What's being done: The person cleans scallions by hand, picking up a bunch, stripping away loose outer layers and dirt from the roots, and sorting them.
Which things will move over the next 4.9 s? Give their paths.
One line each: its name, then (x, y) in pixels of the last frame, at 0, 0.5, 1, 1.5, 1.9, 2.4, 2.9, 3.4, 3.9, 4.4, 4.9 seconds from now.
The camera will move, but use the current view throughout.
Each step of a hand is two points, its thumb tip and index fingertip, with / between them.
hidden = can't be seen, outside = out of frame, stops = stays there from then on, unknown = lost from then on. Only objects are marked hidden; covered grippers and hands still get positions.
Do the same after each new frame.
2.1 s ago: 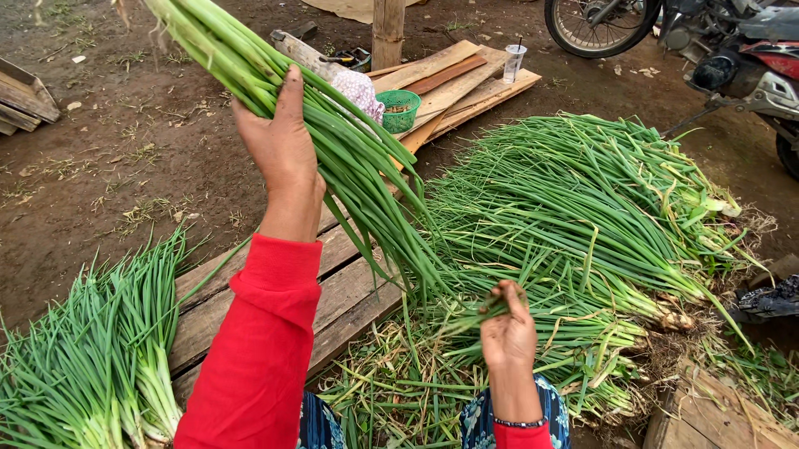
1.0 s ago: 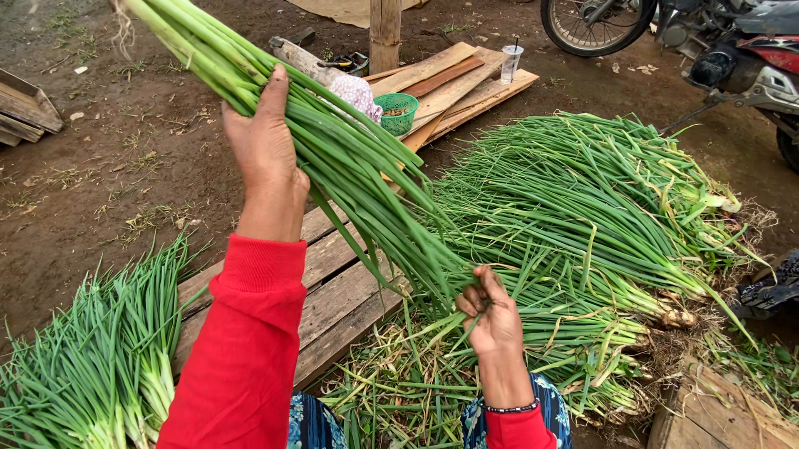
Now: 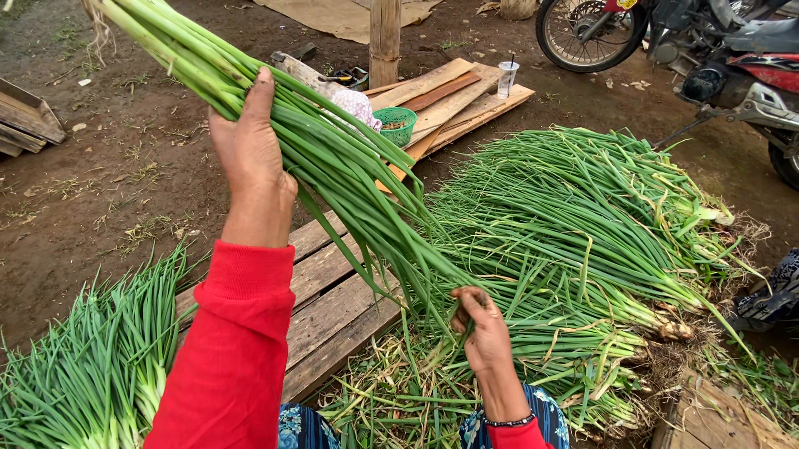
bunch of scallions with clean white stems: (285, 118) (298, 119) (272, 114) (260, 105) (270, 107) (312, 133) (428, 141) (361, 161) (321, 149) (325, 158) (329, 159)
left hand: (267, 75)/(242, 75) (280, 71)/(251, 73) (258, 69)/(239, 70) (249, 65)/(233, 62) (257, 64)/(245, 60) (315, 104)/(253, 87) (453, 217)/(364, 146) (393, 172)/(375, 149) (324, 121)/(282, 109) (328, 122)/(283, 112) (329, 123)/(276, 113)
right hand: (465, 297)/(464, 294) (437, 315)/(431, 304) (444, 329)/(427, 341) (458, 308)/(455, 295) (436, 289)/(436, 273) (418, 373)/(424, 348) (397, 140)/(410, 63) (445, 150)/(452, 123) (429, 329)/(422, 317) (416, 319)/(410, 311) (388, 318)/(383, 312)

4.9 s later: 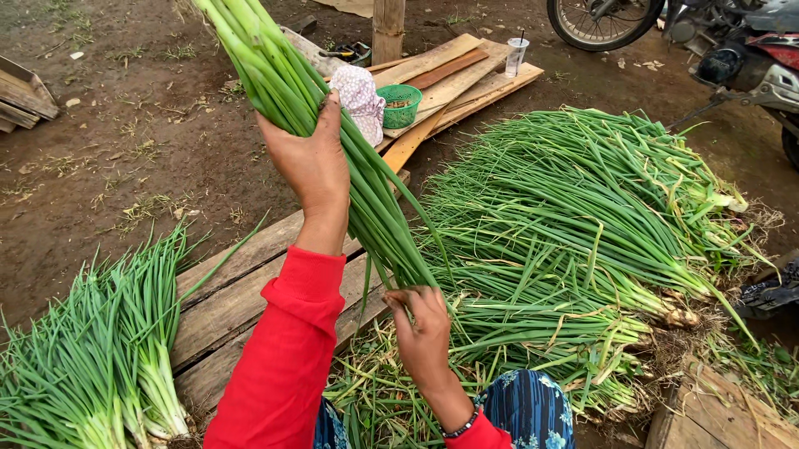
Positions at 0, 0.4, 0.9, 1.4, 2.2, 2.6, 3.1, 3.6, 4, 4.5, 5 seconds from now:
bunch of scallions with clean white stems: (335, 135) (332, 129) (355, 138) (344, 122) (285, 113) (283, 117) (293, 128) (302, 113) (274, 108) (259, 93) (237, 94)
left hand: (335, 95)/(277, 83) (325, 83)/(265, 81) (348, 93)/(297, 87) (325, 65)/(271, 65) (268, 53)/(223, 50) (266, 62)/(228, 55) (268, 64)/(225, 57) (277, 44)/(221, 41) (246, 45)/(183, 40) (223, 18)/(168, 13) (202, 11)/(148, 8)
right hand: (393, 301)/(388, 295) (379, 298)/(400, 279) (498, 294)/(497, 294) (379, 322)/(402, 294) (486, 293)/(475, 287) (440, 284)/(430, 277) (447, 270)/(441, 266) (400, 328)/(401, 308) (490, 287)/(483, 299) (446, 324)/(436, 314) (491, 321)/(484, 306)

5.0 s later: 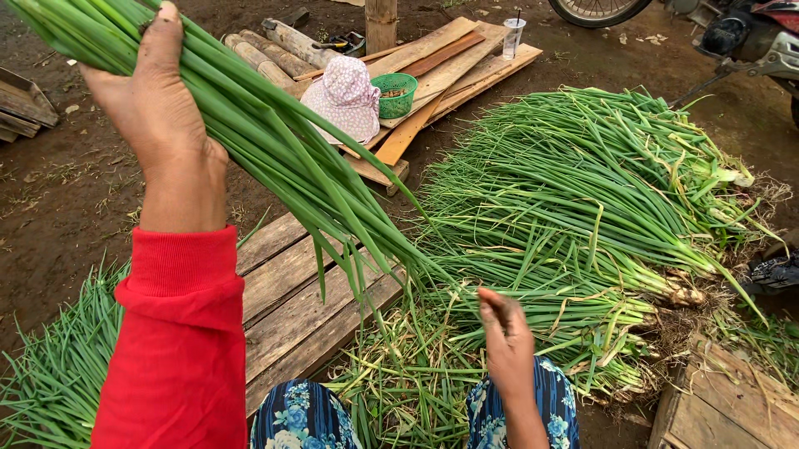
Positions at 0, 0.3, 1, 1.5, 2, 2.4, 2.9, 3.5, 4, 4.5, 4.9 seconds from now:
bunch of scallions with clean white stems: (212, 94) (204, 91) (221, 114) (191, 130) (259, 189) (387, 218) (218, 288) (93, 349) (116, 343) stops
bunch of scallions with muddy roots: (637, 233) (637, 233) (637, 233) (637, 233) (637, 233) (637, 233) (637, 233) (637, 233) (637, 233) (619, 222) (646, 192)
left hand: (167, 11)/(112, 11) (159, 11)/(108, 14) (185, 48)/(126, 46) (155, 64)/(123, 63) (352, 208)/(321, 187) (409, 271)/(362, 248) (292, 275)/(306, 267) (147, 385)/(89, 392) (324, 292)/(307, 275) (425, 315)/(421, 289) (436, 319)/(437, 292)
right hand: (486, 309)/(479, 295) (498, 301)/(492, 298) (460, 318)/(453, 303) (429, 311)/(432, 290) (459, 241)/(467, 210) (416, 176)/(444, 155) (380, 345)/(364, 301) (490, 327)/(487, 303) (655, 297)/(652, 296) (663, 273)/(668, 267) (725, 213)/(719, 225)

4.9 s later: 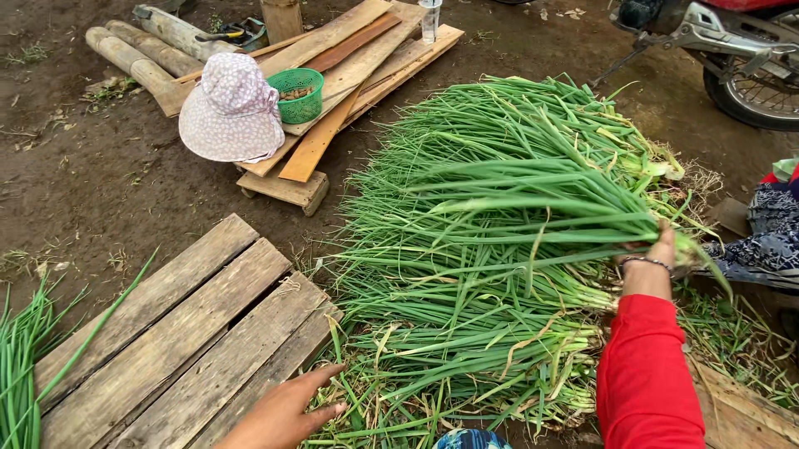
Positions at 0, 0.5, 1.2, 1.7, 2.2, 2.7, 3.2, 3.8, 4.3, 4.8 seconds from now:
bunch of scallions with muddy roots: (581, 215) (509, 250) (277, 379) outside outside outside outside outside outside outside
left hand: (346, 408)/(350, 362) (315, 268)/(266, 158) (186, 313)/(239, 294) (264, 318)/(288, 320) (108, 308)/(151, 287) (313, 415)/(316, 319) (250, 349)/(256, 318) (264, 359)/(284, 326) (236, 347)/(248, 331) (256, 327)/(265, 323)
right hand: (663, 217)/(657, 230) (501, 234)/(483, 163) (348, 281)/(353, 256) (312, 443)/(350, 363) (386, 318)/(374, 308) (323, 318)/(331, 306) (308, 401)/(310, 406) (354, 352)/(349, 351) (387, 399)/(377, 413) (310, 353)/(310, 357)

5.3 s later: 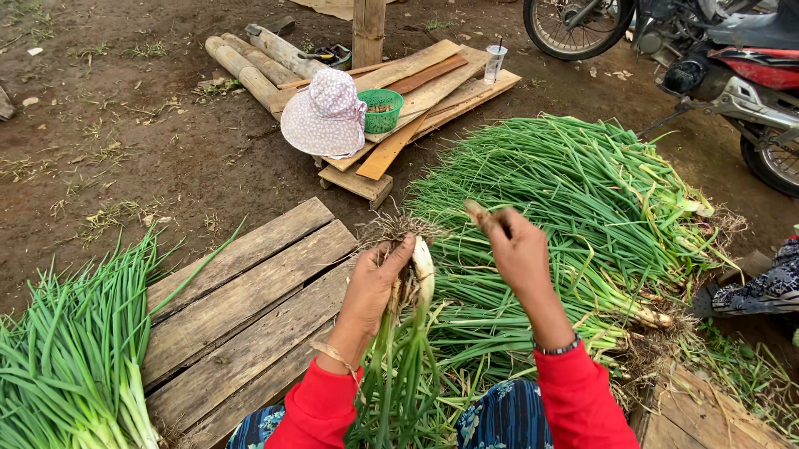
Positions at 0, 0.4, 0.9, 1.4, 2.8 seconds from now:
bunch of scallions with muddy roots: (402, 318) (402, 316) (415, 299) (420, 304) (410, 300)
left hand: (414, 244)/(415, 258) (414, 225)/(423, 242) (422, 226)/(404, 211) (420, 225)/(413, 214) (422, 221)/(396, 216)
right hand: (485, 224)/(487, 235) (433, 284)/(425, 271) (396, 274)/(414, 256) (412, 256)/(422, 257) (415, 252)/(408, 245)

